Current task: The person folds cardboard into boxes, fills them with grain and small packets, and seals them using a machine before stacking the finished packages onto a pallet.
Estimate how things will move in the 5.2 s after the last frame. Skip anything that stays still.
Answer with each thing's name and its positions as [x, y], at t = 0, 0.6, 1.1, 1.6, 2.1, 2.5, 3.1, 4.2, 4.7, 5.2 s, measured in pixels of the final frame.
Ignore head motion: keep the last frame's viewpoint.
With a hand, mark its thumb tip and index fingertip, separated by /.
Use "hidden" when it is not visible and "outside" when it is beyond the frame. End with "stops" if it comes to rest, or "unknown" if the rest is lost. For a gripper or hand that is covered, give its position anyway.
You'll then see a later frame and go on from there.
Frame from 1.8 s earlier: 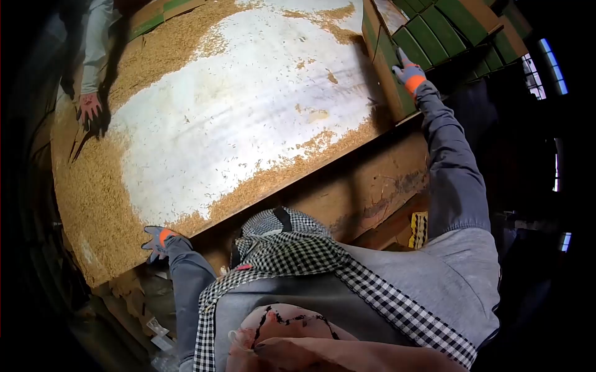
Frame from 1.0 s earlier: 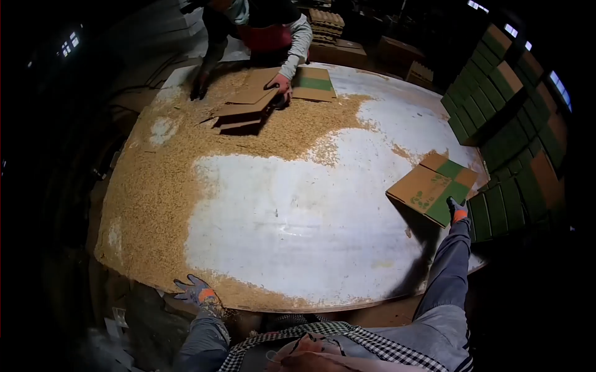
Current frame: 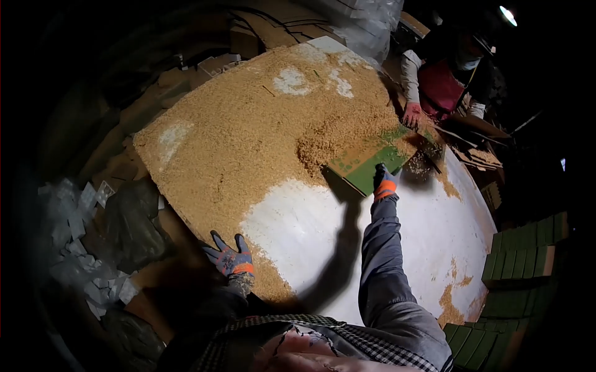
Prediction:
flattened brown and green carton: [374, 160] [378, 226] [182, 120] [310, 218] [265, 37] [209, 59] [196, 156] [53, 200] outside outside
left hand: [237, 238]/[210, 233] [233, 242]/[208, 234] [113, 233]/[114, 224] [143, 149]/[133, 149] [142, 140]/[127, 144] [140, 136]/[126, 144] [102, 199]/[109, 199] [129, 252]/[141, 253] outside outside
right hand: [379, 162]/[392, 157] [403, 256]/[402, 248] [201, 114]/[202, 111] [327, 231]/[342, 230] [283, 36]/[289, 31] [208, 63]/[206, 50] [194, 198]/[208, 184] [83, 260]/[68, 225] outside outside

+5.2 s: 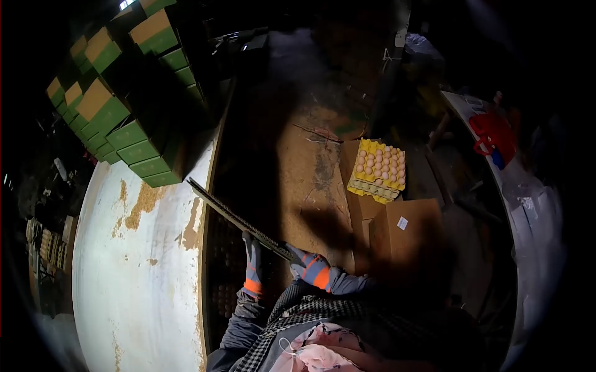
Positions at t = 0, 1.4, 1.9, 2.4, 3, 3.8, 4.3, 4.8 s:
flattened brown and green carton: [244, 223] [332, 78] hidden hidden hidden hidden hidden hidden
left hand: [268, 252]/[266, 238] [254, 77]/[255, 84] [303, 17]/[305, 13] [252, 21]/[253, 24] outside outside outside outside
right hand: [293, 266]/[289, 242] [339, 74]/[342, 75] [303, 23]/[297, 23] [315, 12]/[311, 14] outside outside outside outside

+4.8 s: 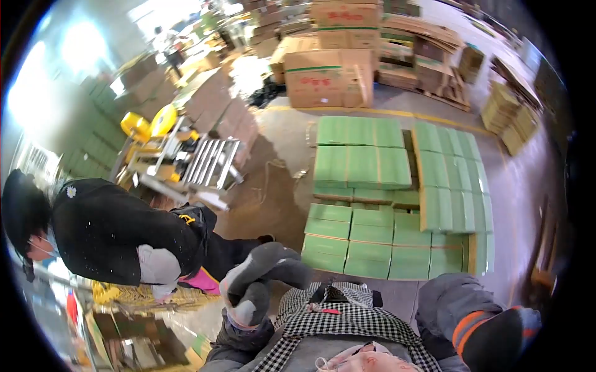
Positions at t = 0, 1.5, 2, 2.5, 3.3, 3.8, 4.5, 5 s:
left hand: [247, 304]/[271, 248] [201, 142]/[208, 137] [283, 132]/[286, 134] [310, 124]/[311, 134] [320, 123]/[318, 127] [302, 88]/[311, 91] [199, 152]/[208, 148] [209, 215]/[217, 219]

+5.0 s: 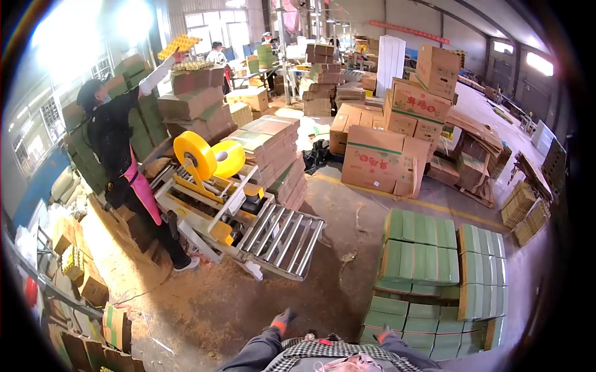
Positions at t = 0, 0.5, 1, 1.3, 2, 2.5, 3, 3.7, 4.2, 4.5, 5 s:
left hand: [288, 309]/[293, 312] [309, 325]/[305, 320] [273, 351]/[268, 348] [259, 356]/[260, 364] [279, 345]/[279, 351] [276, 340]/[286, 347] [267, 337]/[265, 339] [275, 339]/[280, 347] [259, 322]/[265, 331] [270, 272]/[271, 279] [286, 238]/[273, 219]
right hand: [372, 334]/[383, 326] [387, 354]/[391, 350] [359, 333]/[365, 320] [368, 349]/[372, 341] [362, 349]/[362, 346] [369, 350]/[370, 347] [368, 346]/[369, 341] [369, 348]/[369, 343] [367, 337]/[368, 333] [351, 305]/[351, 300] [358, 320]/[360, 318]

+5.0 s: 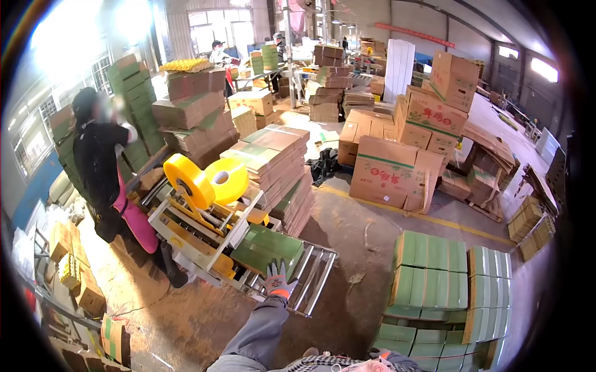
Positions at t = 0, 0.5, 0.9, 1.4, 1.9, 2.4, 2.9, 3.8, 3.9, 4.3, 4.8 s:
green sealed box: [267, 251] [267, 249] [269, 249] [293, 268] [304, 278] [369, 307] [448, 336] [494, 352] [491, 352] stops
green sealed box: hidden hidden hidden [267, 222] [267, 222] [279, 244] [435, 315] [480, 357] [475, 358] [469, 360] [469, 360]
left hand: [297, 282]/[282, 261] [297, 274]/[280, 255] [292, 276]/[280, 255] [315, 299]/[302, 282] [247, 269]/[253, 266] [257, 261]/[265, 261] [357, 324]/[360, 323] [466, 366]/[465, 365] [464, 364]/[462, 362] [428, 362]/[425, 362] [312, 286]/[298, 266]
right hand: [367, 355]/[369, 352] [364, 349]/[367, 345] [363, 340]/[364, 338] [328, 303]/[327, 298] [318, 297]/[328, 287] [375, 329]/[367, 325] [442, 364]/[431, 357] [485, 367]/[483, 367] [482, 367]/[480, 368] outside [377, 333]/[371, 332]

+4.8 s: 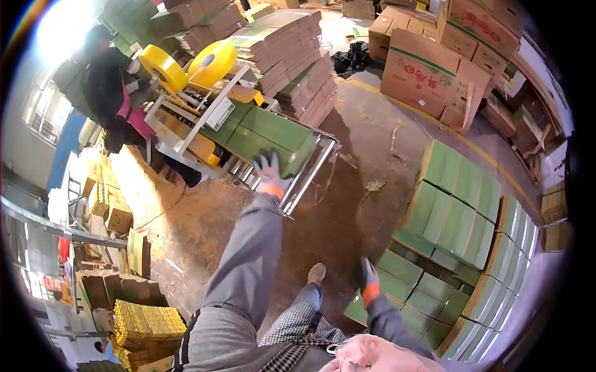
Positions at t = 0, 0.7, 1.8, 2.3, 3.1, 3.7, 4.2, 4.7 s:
green sealed box: [272, 141] [389, 271] [459, 286] stops
green sealed box: [226, 121] [266, 138] [441, 279] [435, 275] stops
green sealed box: hidden hidden hidden [235, 125] [334, 197] [415, 261] [411, 262] [402, 257]
left hand: [290, 176]/[272, 147] [247, 145]/[258, 148] [432, 285]/[430, 285] [312, 216]/[300, 198] [319, 258]/[325, 226] [385, 276]/[384, 260] [382, 270]/[379, 257] [269, 172]/[242, 144]
right hand: [366, 262]/[362, 259] [398, 300]/[387, 292] [399, 333]/[398, 330] [361, 291]/[360, 289] [338, 237]/[329, 229] [399, 282]/[398, 280] [421, 295]/[422, 294] [347, 295]/[348, 290]

